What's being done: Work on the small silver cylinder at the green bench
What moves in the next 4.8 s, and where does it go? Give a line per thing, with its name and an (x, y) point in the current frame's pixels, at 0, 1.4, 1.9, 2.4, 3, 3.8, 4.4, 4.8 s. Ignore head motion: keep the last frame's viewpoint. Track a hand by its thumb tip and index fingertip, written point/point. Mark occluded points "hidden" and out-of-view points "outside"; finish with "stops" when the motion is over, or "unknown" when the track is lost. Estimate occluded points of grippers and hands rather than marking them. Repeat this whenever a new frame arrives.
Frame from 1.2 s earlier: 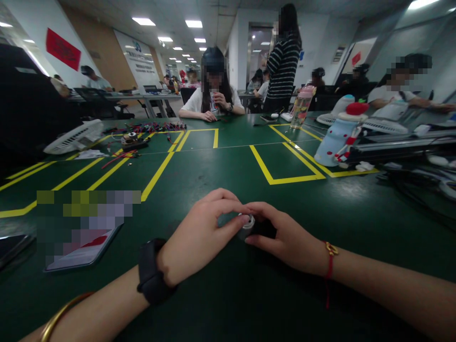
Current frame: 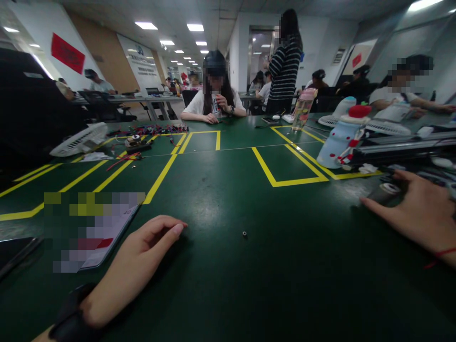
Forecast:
small silver cylindrical motor: (383, 194) (378, 196) (378, 196) (378, 196) (381, 195) (251, 230) (251, 231) (310, 200)
tiny dark metal gear: (244, 234) hidden hidden hidden hidden (252, 224) (241, 240) (239, 239)
left hand: (183, 228)/(185, 227) (183, 232)/(186, 233) (184, 233)/(187, 234) (183, 234)/(186, 234) (184, 234)/(187, 235) (207, 225)/(212, 217) (241, 237)/(244, 239) (207, 226)/(210, 215)

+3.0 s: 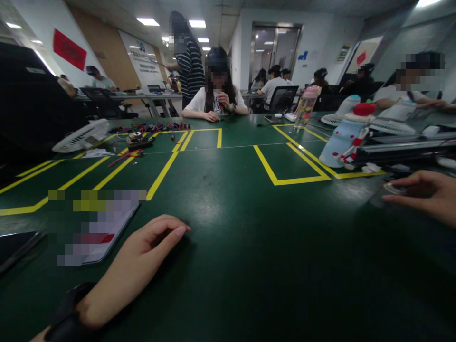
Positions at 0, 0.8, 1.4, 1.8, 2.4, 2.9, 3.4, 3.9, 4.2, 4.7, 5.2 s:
small silver cylindrical motor: (385, 195) (252, 227) (253, 229) (312, 199) (384, 194) stops
tiny dark metal gear: hidden (253, 222) (242, 238) (240, 237) (240, 237) hidden hidden hidden hidden hidden hidden
left hand: (185, 231)/(187, 233) (208, 222)/(213, 214) (242, 235)/(245, 237) (208, 224)/(211, 212) (180, 221)/(181, 221) (181, 224)/(184, 225) (180, 228)/(183, 225) stops
right hand: (385, 198)/(394, 187) (252, 246)/(254, 209) (250, 244)/(252, 222) (309, 206)/(313, 189) (301, 221)/(296, 199) (344, 175)/(342, 168) (396, 183)/(406, 181) (393, 184)/(403, 184) (398, 183)/(405, 180) (392, 182)/(404, 186) (381, 196)/(395, 185)

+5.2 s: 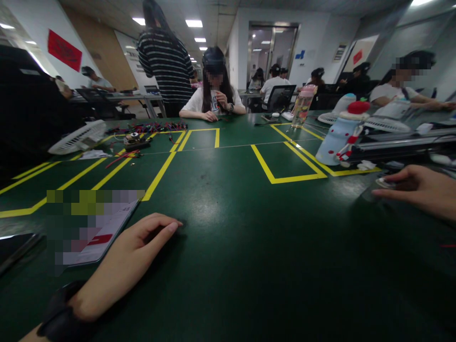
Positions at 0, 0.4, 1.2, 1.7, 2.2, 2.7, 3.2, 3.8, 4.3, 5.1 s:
small silver cylindrical motor: (377, 189) (324, 187) (251, 227) (256, 225) (364, 184) (379, 188) stops
left hand: (178, 228)/(180, 225) (180, 228)/(182, 226) (252, 220)/(261, 223) (246, 233)/(249, 234) (178, 222)/(183, 214) (177, 222)/(181, 218) (179, 225)/(182, 220) stops
right hand: (376, 192)/(389, 182) (328, 191)/(335, 178) (247, 245)/(247, 217) (254, 239)/(253, 218) (354, 185)/(364, 172) (280, 229)/(273, 210) (335, 180)/(336, 178) (398, 181)/(405, 180) (391, 177)/(398, 179) (375, 193)/(395, 183)

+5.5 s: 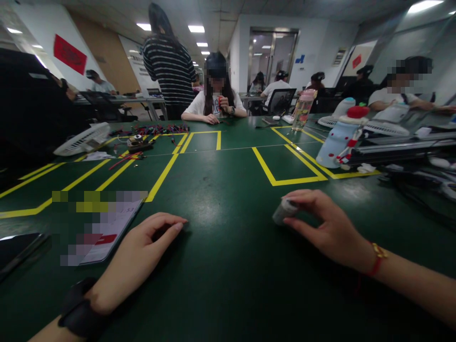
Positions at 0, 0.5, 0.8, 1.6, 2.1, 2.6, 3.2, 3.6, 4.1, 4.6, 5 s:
small silver cylindrical motor: (285, 211) (249, 230) (250, 226) (377, 189) (379, 192) (379, 192) (379, 192) (379, 192) (380, 190) (281, 220) (252, 226)
tiny dark metal gear: hidden (249, 224) (246, 214) (242, 233) (242, 233) hidden hidden hidden hidden hidden (252, 219)
left hand: (184, 226)/(186, 223) (238, 225)/(248, 217) (244, 214)/(248, 216) (173, 217)/(175, 216) (182, 221)/(182, 220) (179, 221)/(181, 221) (180, 221)/(181, 222) (180, 221)/(181, 222) (181, 223)/(182, 222) (183, 224)/(186, 223) (201, 225)/(207, 215)
right hand: (290, 221)/(290, 200) (248, 250)/(249, 213) (250, 240)/(248, 214) (366, 190)/(374, 179) (247, 244)/(242, 217) (384, 180)/(389, 177) (387, 179)/(399, 180) (388, 183)/(399, 183) (375, 193)/(394, 184) (285, 229)/(285, 209) (253, 243)/(253, 210)

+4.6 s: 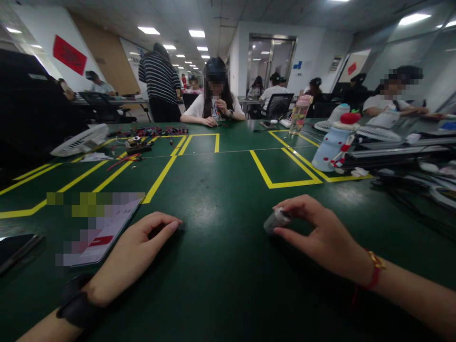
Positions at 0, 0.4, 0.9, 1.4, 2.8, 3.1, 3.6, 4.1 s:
small silver cylindrical motor: (276, 221) (248, 227) (251, 226) (266, 215) (372, 193) stops
tiny dark metal gear: hidden (248, 220) (239, 217) (240, 236) hidden hidden hidden hidden
left hand: (180, 225)/(183, 224) (198, 227)/(204, 217) (241, 218)/(239, 218) (235, 229)/(232, 219) (180, 215)/(180, 218) stops
right hand: (279, 231)/(280, 211) (248, 245)/(250, 212) (250, 242)/(247, 219) (268, 226)/(264, 201) (382, 184)/(390, 182) (384, 183)/(391, 183) (376, 182)/(383, 184) (383, 183)/(390, 181)

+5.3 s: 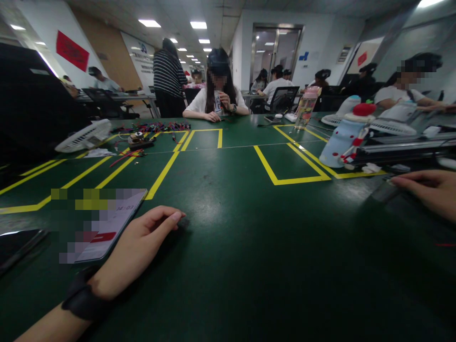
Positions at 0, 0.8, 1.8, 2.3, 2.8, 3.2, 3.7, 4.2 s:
small silver cylindrical motor: (385, 191) (385, 191) (385, 191) (385, 191) (388, 190) (283, 211) (256, 224) (257, 223)
tiny dark metal gear: hidden hidden hidden hidden hidden hidden (256, 217) (248, 233)
left hand: (182, 215)/(183, 218) (182, 215)/(183, 217) (182, 215)/(183, 217) (182, 215)/(183, 217) (181, 214)/(182, 217) (184, 215)/(184, 217) (244, 217)/(251, 209) (245, 231)/(249, 227)
right hand: (394, 183)/(404, 181) (394, 183)/(399, 173) (393, 183)/(400, 174) (398, 184)/(395, 174) (381, 198)/(403, 185) (288, 224)/(291, 198) (256, 247)/(258, 197) (257, 240)/(253, 203)

